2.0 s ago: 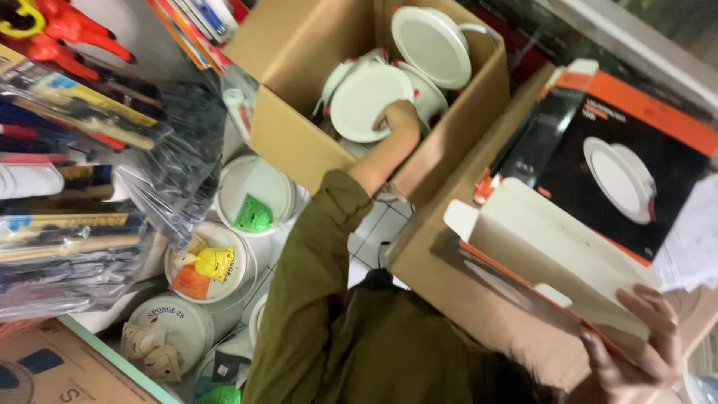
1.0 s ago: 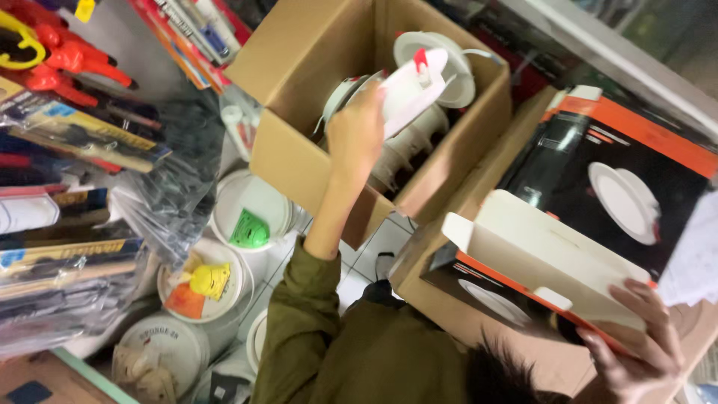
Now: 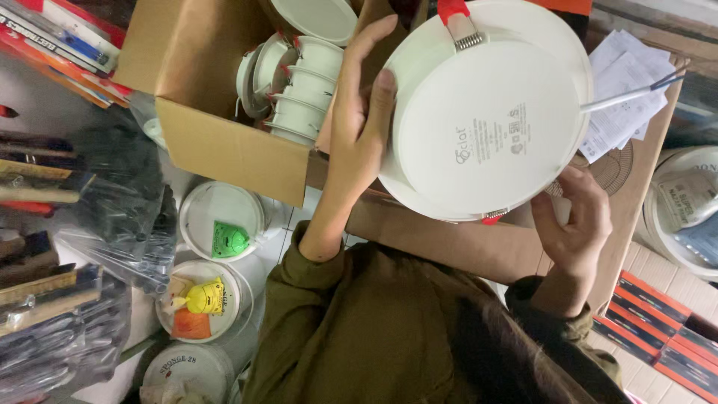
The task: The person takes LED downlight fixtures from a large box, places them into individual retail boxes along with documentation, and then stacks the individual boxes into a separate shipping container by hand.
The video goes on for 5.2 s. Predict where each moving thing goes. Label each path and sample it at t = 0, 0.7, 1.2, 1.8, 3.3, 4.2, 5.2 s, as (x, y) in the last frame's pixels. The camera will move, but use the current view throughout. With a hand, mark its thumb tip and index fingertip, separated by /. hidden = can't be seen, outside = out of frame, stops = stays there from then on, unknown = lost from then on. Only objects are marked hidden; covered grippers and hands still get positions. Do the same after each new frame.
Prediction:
round white LED downlight with red clips: (488, 112) (598, 86) (644, 113) (616, 89) (459, 179) (459, 182) (452, 184)
black and orange 12W downlight retail box: (441, 180) (475, 181) (479, 187) (496, 181) (494, 176) (490, 180) (481, 181)
left hand: (388, 68)/(390, 32) (457, 209)/(450, 96) (447, 191)/(456, 121) (466, 193)/(449, 181) (443, 205)/(371, 147) (435, 211)/(361, 160) (429, 212)/(359, 163)
right hand: (538, 191)/(570, 170) (599, 173)/(608, 162) (618, 163)/(706, 207) (653, 174)/(662, 174) (568, 196)/(548, 184) (594, 122)/(603, 93) (579, 131)/(589, 106)

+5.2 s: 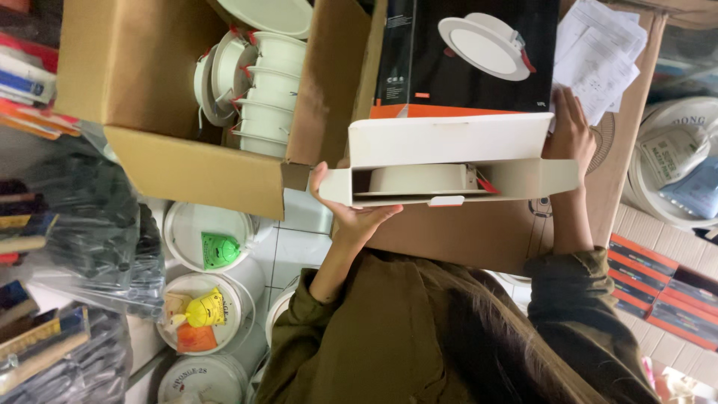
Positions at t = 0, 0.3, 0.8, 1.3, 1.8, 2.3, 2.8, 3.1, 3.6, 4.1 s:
round white LED downlight with red clips: (420, 182) (414, 187) (420, 193) (421, 202) (459, 202) (444, 208) (441, 207) (439, 205) (436, 204) (437, 200)
black and orange 12W downlight retail box: (448, 177) (428, 184) (428, 187) (431, 194) (470, 194) (456, 198) (458, 192) (468, 198) (466, 192) (468, 188)
white instruction sheet: (595, 62) (595, 62) (595, 62) (583, 22) (597, 17) (711, 98) (575, 242) (522, 237) (543, 205) (537, 212)
left hand: (398, 211)/(324, 165) (391, 211)/(308, 179) (386, 219)/(304, 192) (388, 237)/(316, 219) (428, 239)/(344, 223) (419, 241)/(334, 228) (419, 238)/(337, 222) (435, 252)/(349, 236) (434, 240)/(348, 226) (435, 237)/(349, 223)
right hand: (551, 116)/(560, 90) (547, 116)/(547, 87) (521, 115)/(537, 77) (506, 98)/(504, 61) (527, 91)/(520, 56) (672, 124)/(679, 106) (601, 189)/(604, 197) (589, 171)/(576, 185) (630, 150)/(619, 146) (603, 148)/(594, 154)

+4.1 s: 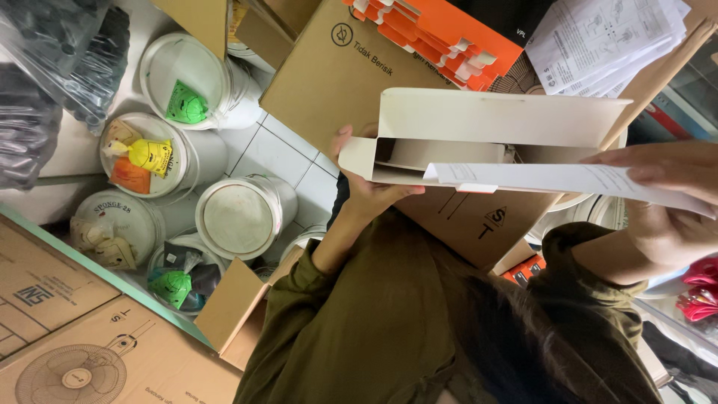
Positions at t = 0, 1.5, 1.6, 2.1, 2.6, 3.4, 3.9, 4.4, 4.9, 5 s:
white instruction sheet: (555, 180) (436, 174) hidden hidden hidden hidden hidden hidden hidden hidden
left hand: (423, 191)/(348, 129) (426, 179)/(381, 132) (423, 181)/(396, 143) (412, 160)/(396, 157) (407, 184)/(396, 158) (412, 185)/(397, 160) (415, 163)/(396, 155) (416, 168)/(389, 156) (421, 168)/(395, 157) (418, 169)/(395, 157)
right hand: (644, 172)/(634, 169) (558, 195)/(645, 164) (541, 183)/(604, 158) (597, 159)/(633, 140) (579, 176)/(597, 170) (543, 171)/(557, 168) (579, 166)/(582, 158) (563, 161)/(564, 154) (475, 176)/(480, 159) (466, 180)/(475, 160)

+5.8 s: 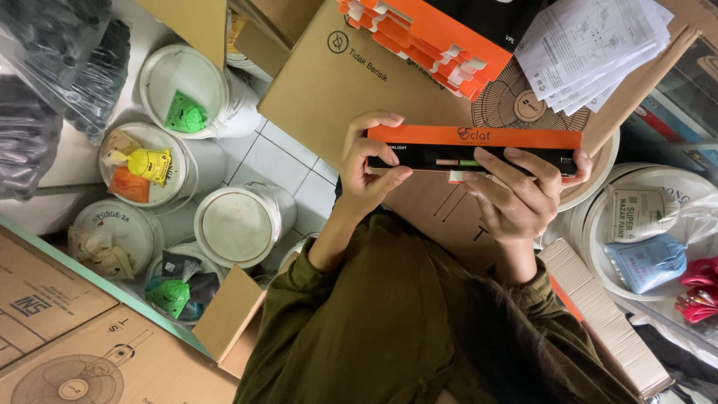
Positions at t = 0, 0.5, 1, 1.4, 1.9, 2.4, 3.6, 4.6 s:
black and orange 12W downlight retail box: (472, 150) (472, 149) (474, 153) (472, 152) (467, 156) (464, 169) (453, 211) outside
left hand: (412, 169)/(390, 157) (415, 166)/(390, 156) (417, 174)/(392, 163) (416, 173)/(392, 162) (407, 180)/(384, 147) (394, 203)/(382, 136) (391, 179)/(398, 153) outside/(603, 364)
right hand: (463, 185)/(469, 176) (442, 184)/(492, 128) (458, 187)/(498, 136) (460, 187)/(500, 136) (495, 190)/(576, 109) (489, 195)/(521, 160) (516, 216)/(520, 191) outside

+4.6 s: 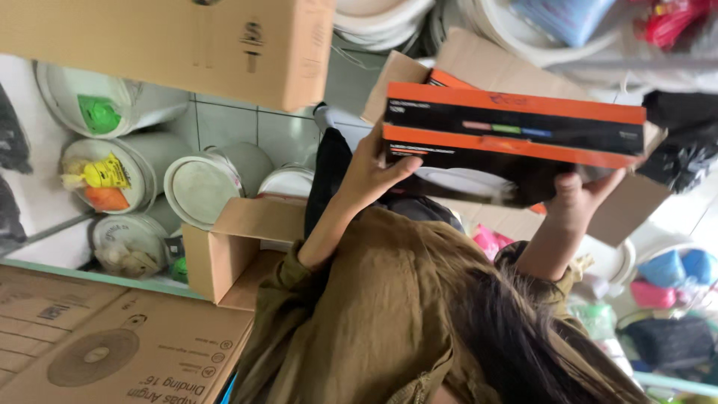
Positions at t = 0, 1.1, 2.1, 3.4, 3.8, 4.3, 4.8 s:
black and orange 12W downlight retail box: (505, 144) (594, 153) (561, 145) (545, 136) (545, 136) hidden hidden
left hand: (421, 160)/(414, 119) (530, 136)/(539, 110) (518, 136)/(511, 104) (319, 138)/(351, 99) (119, 81)/(144, 55) outside/(1, 16) outside
right hand: (568, 183)/(615, 141) (615, 169)/(650, 155) (581, 168)/(610, 148) (429, 106)/(438, 68) (183, 67)/(185, 46) outside outside

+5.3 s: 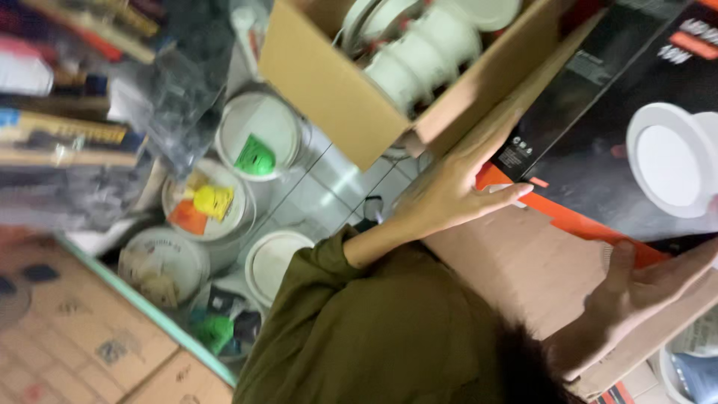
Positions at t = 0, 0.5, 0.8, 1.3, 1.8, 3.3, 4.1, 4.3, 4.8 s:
black and orange 18W downlight retail box: (639, 146) (448, 116) (380, 136) (364, 160) (355, 160) (367, 154) (383, 121) (384, 115) (278, 130)
left hand: (527, 190)/(517, 108) (357, 174)/(362, 179) (324, 159)/(324, 153) (305, 149)/(309, 142) (292, 148)/(293, 135) (312, 162)/(308, 138) (262, 172)/(292, 87) (268, 185)/(317, 128) (219, 183)/(219, 135)
right hand: (619, 247)/outside (500, 187)/(526, 153) (435, 189)/(443, 172) (415, 190)/(425, 171) (410, 205)/(416, 191) (442, 196)/(490, 162) (497, 129)/(522, 98) (493, 130)/(510, 91) (367, 259)/(384, 138)

